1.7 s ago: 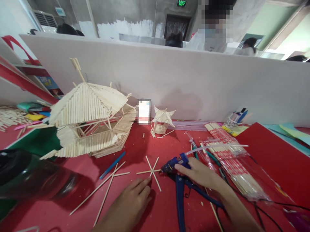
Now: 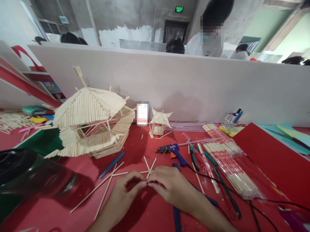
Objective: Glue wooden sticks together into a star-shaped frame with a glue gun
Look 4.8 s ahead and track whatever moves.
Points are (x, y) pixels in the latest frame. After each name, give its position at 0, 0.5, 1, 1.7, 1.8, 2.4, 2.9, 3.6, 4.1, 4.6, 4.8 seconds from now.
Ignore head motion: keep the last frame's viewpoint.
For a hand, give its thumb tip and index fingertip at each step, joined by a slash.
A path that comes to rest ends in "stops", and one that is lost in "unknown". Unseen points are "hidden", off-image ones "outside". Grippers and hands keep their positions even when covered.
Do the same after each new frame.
left hand: (145, 182)/(146, 186) (149, 182)/(144, 188) (145, 180)/(144, 189) (139, 187)/(147, 185) (139, 187)/(148, 185) (138, 189)/(148, 185) (139, 189)/(148, 186) (142, 186)/(149, 180) (142, 184)/(151, 173) stops
right hand: (149, 184)/(147, 185) (148, 184)/(147, 186) (149, 183)/(148, 187) (158, 170)/(155, 172) (157, 169)/(155, 171) (154, 169)/(153, 172) (154, 169)/(153, 170) (153, 169)/(152, 171) (155, 169)/(153, 172) (156, 173)/(152, 174) (156, 172)/(151, 173)

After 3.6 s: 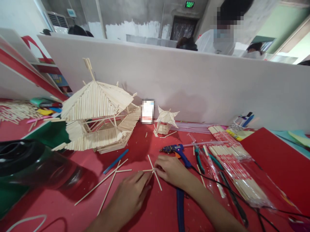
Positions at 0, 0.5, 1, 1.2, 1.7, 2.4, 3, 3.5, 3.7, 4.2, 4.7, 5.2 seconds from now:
blue hot glue gun: (177, 149) (177, 149) (177, 149) (177, 149) (177, 149) (177, 149) (177, 149) (177, 149) (177, 149) (176, 148) (180, 141) (175, 157)
left hand: (146, 184)/(153, 178) (146, 182)/(155, 172) (145, 182)/(154, 172) (147, 182)/(155, 171) (147, 178)/(151, 163) (140, 174)/(148, 170) (150, 183)/(150, 168) (148, 179)/(150, 169) (146, 178)/(150, 170) (150, 186)/(154, 184) stops
right hand: (157, 168)/(156, 169) (160, 168)/(157, 171) (161, 172)/(155, 172) (161, 171)/(155, 172) (161, 169)/(158, 168) (161, 168)/(156, 170) (157, 184)/(159, 176) (160, 176)/(159, 174) (165, 165)/(167, 167) (178, 154)/(183, 153) (183, 148)/(181, 147) (173, 161)/(167, 160)

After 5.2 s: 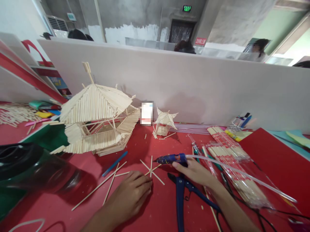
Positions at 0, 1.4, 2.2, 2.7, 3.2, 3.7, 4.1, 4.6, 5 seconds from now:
blue hot glue gun: (174, 159) (170, 162) (174, 161) (178, 157) (172, 154) stops
blue-handled cutter: (181, 184) (181, 184) (181, 184) (181, 184) (181, 184) (181, 184) (181, 184) (181, 190) (155, 190)
short wooden stick: (122, 174) (122, 174) (122, 174) (122, 174) (122, 174) (127, 173) (129, 174) (121, 210) hidden
left hand: (150, 190)/(156, 187) (149, 188)/(156, 187) (147, 191)/(154, 186) (150, 200)/(155, 197) (126, 169)/(126, 173) (127, 170)/(127, 176) (132, 170)/(131, 174) (136, 173)/(136, 178) (138, 177)/(140, 171)
right hand: (172, 163)/(167, 161) (166, 164)/(175, 172) (170, 164)/(175, 172) (179, 166)/(177, 163) (177, 161)/(175, 157) (178, 159)/(174, 156) (184, 161)/(185, 157) (182, 192)/(185, 187) (162, 190)/(155, 179)

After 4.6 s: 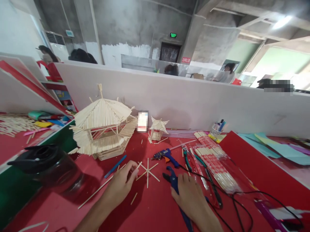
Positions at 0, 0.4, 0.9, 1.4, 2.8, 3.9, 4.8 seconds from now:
blue-handled cutter: (173, 180) (153, 174) (145, 165) (148, 165) (143, 170) (143, 178) (137, 171)
left hand: (137, 169)/(137, 175) (140, 170)/(141, 167) (137, 168)/(138, 158) (138, 169)/(140, 161) (133, 174)/(141, 170) (136, 177)/(141, 175) (130, 169)/(134, 167)
right hand: (175, 186)/(178, 182) (158, 180)/(153, 174) (151, 168)/(146, 168) (153, 169)/(147, 169) (148, 172)/(150, 175) (149, 175)/(153, 182) (145, 170)/(149, 172)

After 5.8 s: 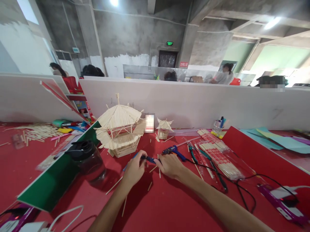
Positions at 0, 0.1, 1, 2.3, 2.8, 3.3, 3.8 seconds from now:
blue-handled cutter: (150, 159) (149, 159) (156, 167) (185, 174) stops
left hand: (143, 161)/(146, 158) (143, 161)/(145, 158) (144, 166)/(145, 172) (163, 151)/(159, 148) (160, 154)/(157, 151) (159, 154)/(159, 153) (159, 162)/(158, 163)
right hand: (155, 159)/(160, 162) (153, 159)/(160, 161) (158, 169)/(163, 170) (163, 153)/(162, 155) (161, 156)/(161, 158) (163, 159)/(162, 160) (163, 161)/(163, 164)

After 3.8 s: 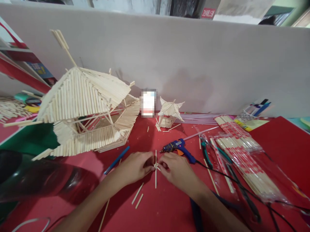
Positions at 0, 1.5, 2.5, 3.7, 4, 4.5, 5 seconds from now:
left hand: (154, 167)/(154, 168) (153, 166)/(154, 166) (150, 175)/(155, 172) stops

